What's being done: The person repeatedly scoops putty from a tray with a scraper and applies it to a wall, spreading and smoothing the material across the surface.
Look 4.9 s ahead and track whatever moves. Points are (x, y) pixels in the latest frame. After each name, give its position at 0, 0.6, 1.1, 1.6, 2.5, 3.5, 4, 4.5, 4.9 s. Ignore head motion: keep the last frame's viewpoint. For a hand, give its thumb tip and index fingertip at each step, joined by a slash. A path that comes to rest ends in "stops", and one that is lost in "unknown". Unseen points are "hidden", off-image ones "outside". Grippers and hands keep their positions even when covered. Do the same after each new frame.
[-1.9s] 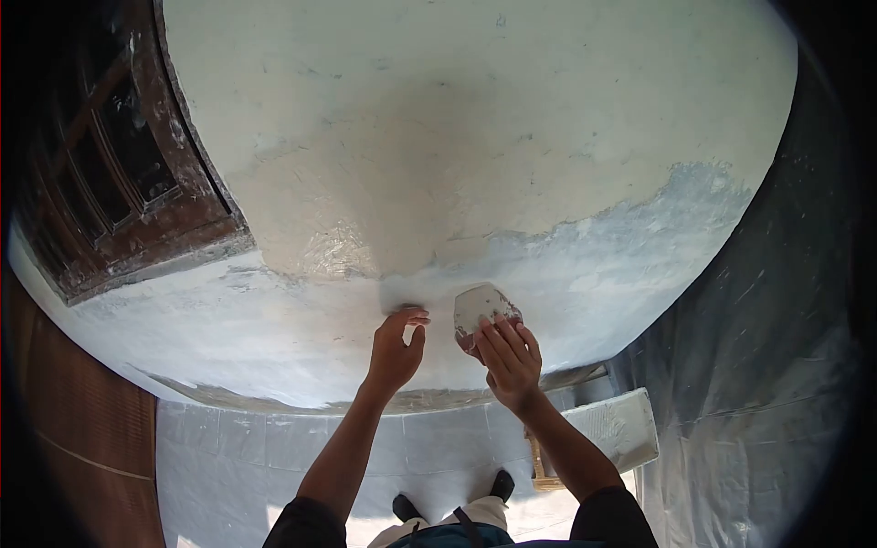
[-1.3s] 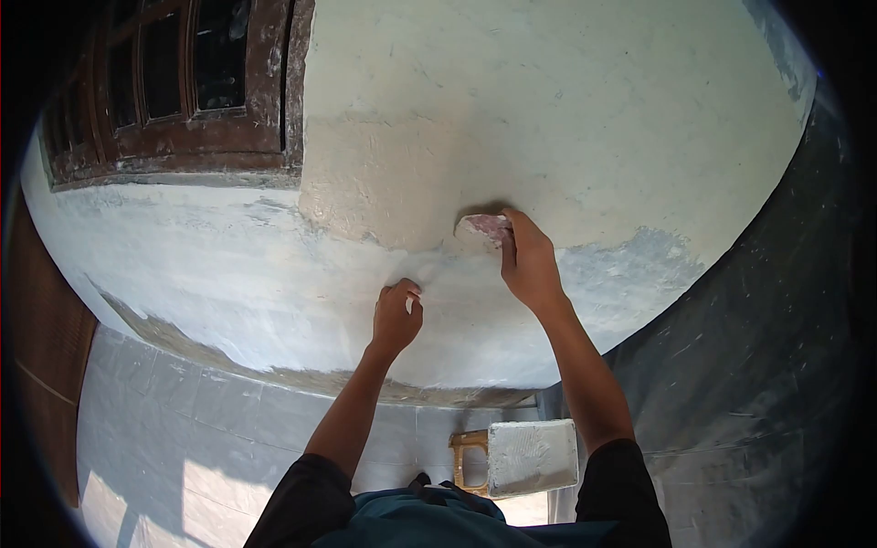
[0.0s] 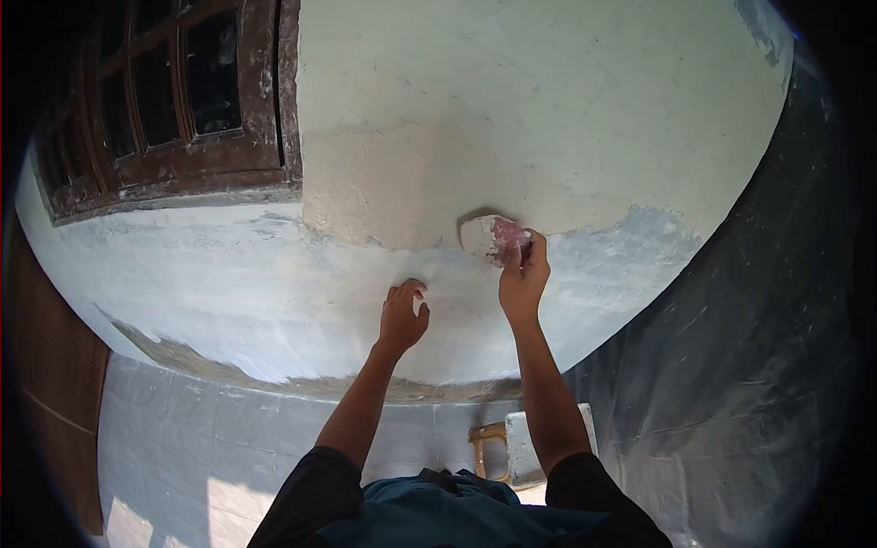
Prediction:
putty-covered red scraper: (495, 240) (522, 250) (494, 249) (503, 243) (518, 254) (479, 228) (490, 242) (494, 244) (513, 262)
right hand: (515, 245)/(520, 232) (536, 256)/(539, 250) (511, 256)/(518, 247) (519, 250)/(526, 241) (534, 262)/(539, 255) (496, 240)/(504, 227) (502, 250)/(507, 243) (511, 254)/(515, 248) (527, 271)/(530, 265)

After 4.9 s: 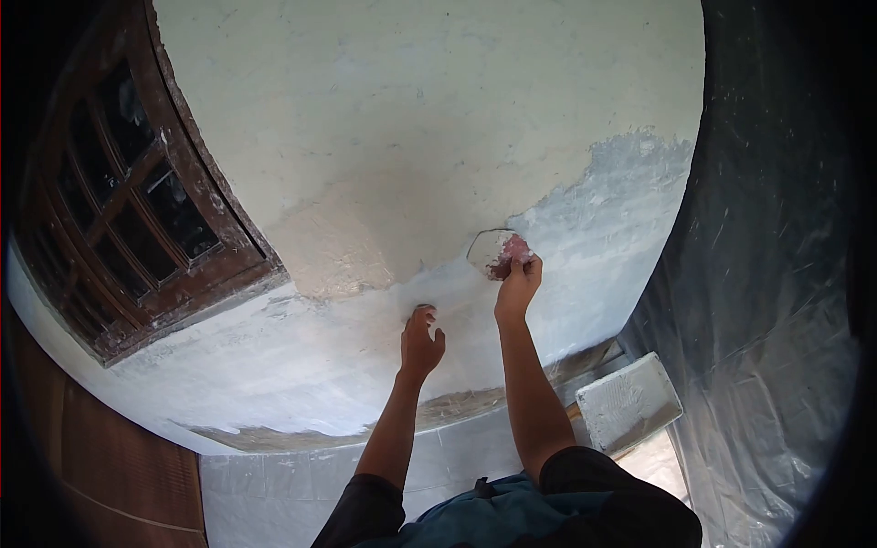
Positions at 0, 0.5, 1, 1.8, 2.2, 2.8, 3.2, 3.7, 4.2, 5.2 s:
putty-covered red scraper: (499, 253) (527, 274) (609, 350) (656, 397) (651, 389) (646, 393) (628, 422) (620, 374) (570, 275) (479, 264)
left hand: (438, 332)/(433, 312) (463, 338)/(460, 318) (566, 380)/(572, 365) (595, 425)/(596, 419) (585, 429)/(586, 422) (572, 431)/(572, 425) (569, 435)/(569, 429) (564, 403)/(563, 387) (508, 332)/(504, 309) (433, 348)/(434, 331)
right hand: (515, 256)/(517, 249) (543, 280)/(545, 278) (620, 357)/(620, 354) (663, 399)/(666, 396) (656, 391)/(658, 387) (652, 391)/(653, 389) (638, 416)/(638, 417) (632, 374)/(630, 369) (585, 280)/(578, 268) (478, 294)/(467, 276)

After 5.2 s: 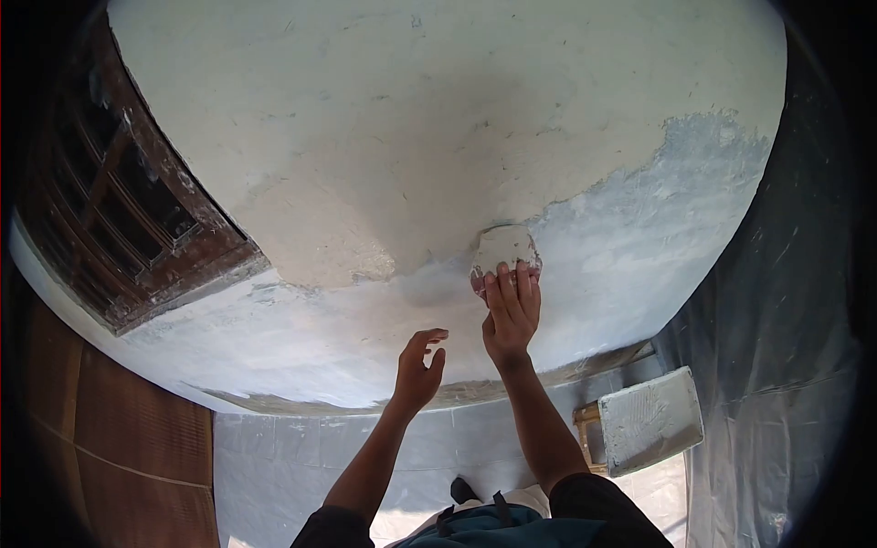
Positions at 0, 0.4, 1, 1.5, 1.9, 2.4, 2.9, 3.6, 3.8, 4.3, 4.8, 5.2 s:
putty-covered red scraper: (506, 259) (501, 254) (523, 298) (504, 251) (517, 233) (541, 229) (545, 225) (557, 225) (520, 238) (565, 236) (549, 243) (525, 253)
left hand: (441, 352)/(443, 333) (421, 363)/(424, 346) (433, 363)/(436, 347) (457, 319)/(456, 299) (459, 323)/(453, 300) stops
right hand: (501, 297)/(488, 274) (494, 291)/(482, 267) (522, 334)/(509, 313) (532, 250)/(525, 228) (549, 232)/(545, 208) (569, 231)/(571, 208) (572, 227)/(575, 206) (581, 226)/(586, 206) (550, 245)/(553, 221) (586, 238)/(588, 223) (574, 244)/(575, 229) (549, 253)/(553, 235)

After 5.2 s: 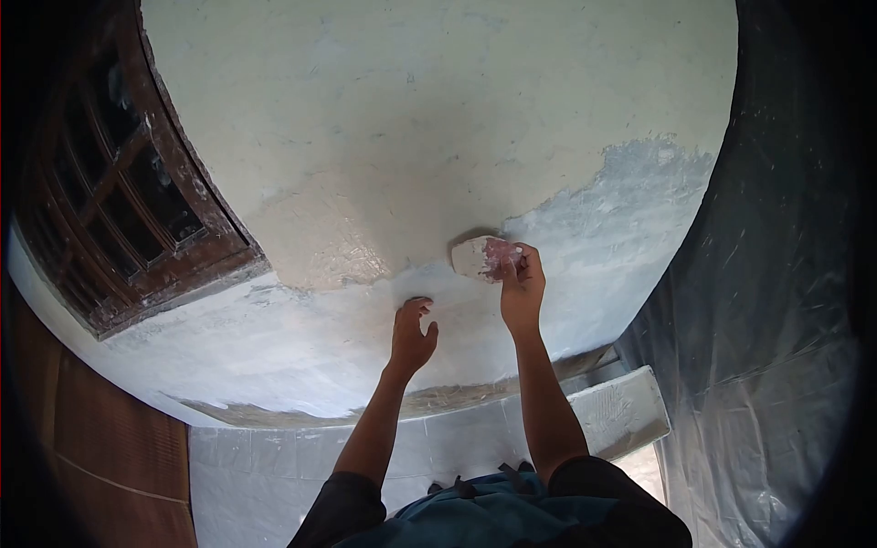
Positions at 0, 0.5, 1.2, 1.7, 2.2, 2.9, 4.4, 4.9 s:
putty-covered red scraper: (486, 259) (489, 257) (535, 241) (493, 242) (539, 244) (554, 263) (644, 411) (638, 403)
left hand: (433, 326)/(430, 303) (432, 326)/(428, 302) (433, 326)/(429, 303) (434, 327)/(432, 304) (433, 327)/(430, 303) (444, 324)/(442, 304) (577, 434)/(583, 424) (570, 438)/(576, 428)
right hand: (506, 258)/(509, 244) (508, 259)/(510, 245) (552, 244)/(557, 233) (517, 244)/(520, 231) (557, 247)/(560, 239) (570, 267)/(573, 262) (650, 415)/(654, 409) (643, 403)/(646, 400)

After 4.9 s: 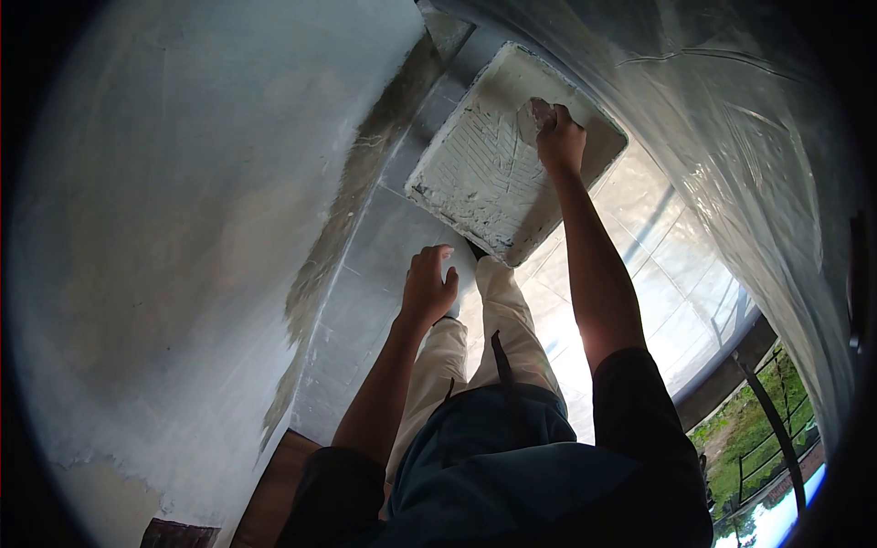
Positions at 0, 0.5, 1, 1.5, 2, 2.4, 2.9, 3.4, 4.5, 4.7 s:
putty-covered red scraper: (537, 121) (528, 166) (407, 232) (127, 446) (99, 482) (87, 442) (84, 408) (108, 416) hidden hidden
left hand: (450, 271)/(447, 250) (430, 281)/(427, 261) (375, 306)/(360, 290) (209, 412)/(199, 392) (191, 444)/(180, 424) (206, 437)/(197, 417) (231, 428)/(226, 410) (231, 431)/(227, 411) (152, 409)/(144, 403) (152, 408)/(145, 402)
right hand: (549, 117)/(551, 107) (542, 158)/(543, 152) (425, 217)/(418, 206) (139, 457)/(120, 438) (126, 479)/(111, 500) (119, 443)/(106, 461) (112, 418)/(99, 425) (142, 426)/(127, 434) unknown

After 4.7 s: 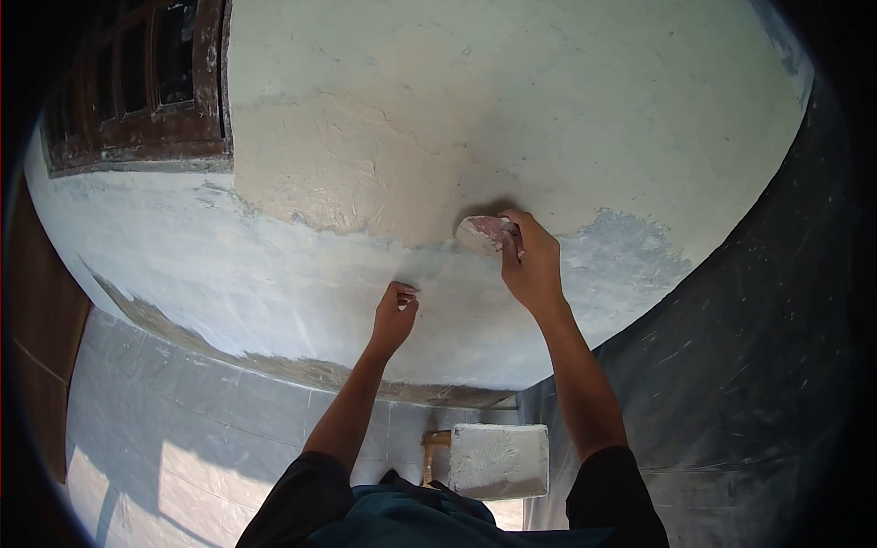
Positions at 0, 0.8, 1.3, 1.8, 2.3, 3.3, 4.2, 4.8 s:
putty-covered red scraper: (488, 234) (509, 228) (503, 235) (496, 239) (523, 231) (506, 240) (511, 242) (508, 259)
right hand: (510, 235)/(507, 216) (529, 235)/(532, 210) (525, 239)/(521, 217) (523, 241)/(520, 218) (541, 236)/(550, 215) (532, 245)/(537, 223) (534, 247)/(538, 229) (525, 265)/(534, 253)

